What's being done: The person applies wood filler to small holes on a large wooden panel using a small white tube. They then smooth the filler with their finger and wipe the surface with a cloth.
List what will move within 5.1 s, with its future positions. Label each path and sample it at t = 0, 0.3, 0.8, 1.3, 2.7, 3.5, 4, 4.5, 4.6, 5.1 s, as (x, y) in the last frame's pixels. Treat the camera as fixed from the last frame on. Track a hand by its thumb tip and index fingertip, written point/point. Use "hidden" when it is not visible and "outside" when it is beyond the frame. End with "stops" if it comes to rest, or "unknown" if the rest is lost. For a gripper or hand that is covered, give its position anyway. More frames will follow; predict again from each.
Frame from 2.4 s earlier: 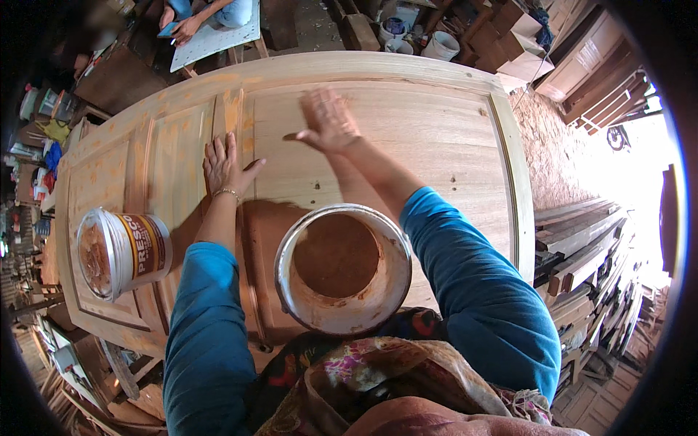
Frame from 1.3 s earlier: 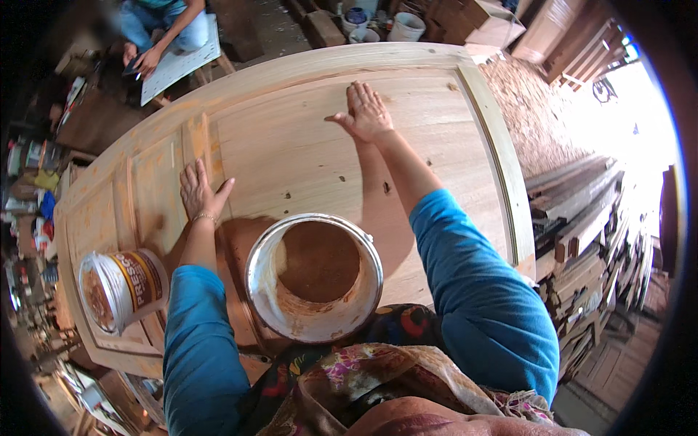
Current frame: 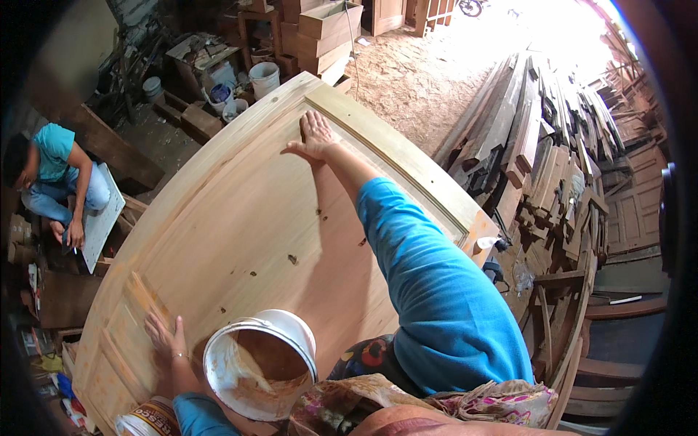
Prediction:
right hand: (288, 148)/(305, 114) (284, 147)/(306, 113) (300, 153)/(324, 120) (285, 135)/(305, 105) (296, 158)/(296, 129) unknown

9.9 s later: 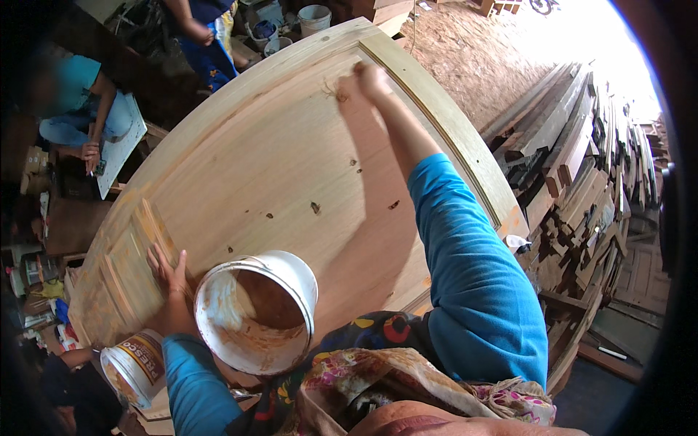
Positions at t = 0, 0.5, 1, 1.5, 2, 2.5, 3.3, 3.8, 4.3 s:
right hand: (352, 78)/(351, 75) (392, 69)/(394, 65) (304, 101)/(330, 69) (327, 100)/(323, 95) (387, 65)/(383, 63) (386, 83)/(405, 69) (395, 83)/(407, 62) (393, 99)/(398, 76) (383, 279)/(387, 249)

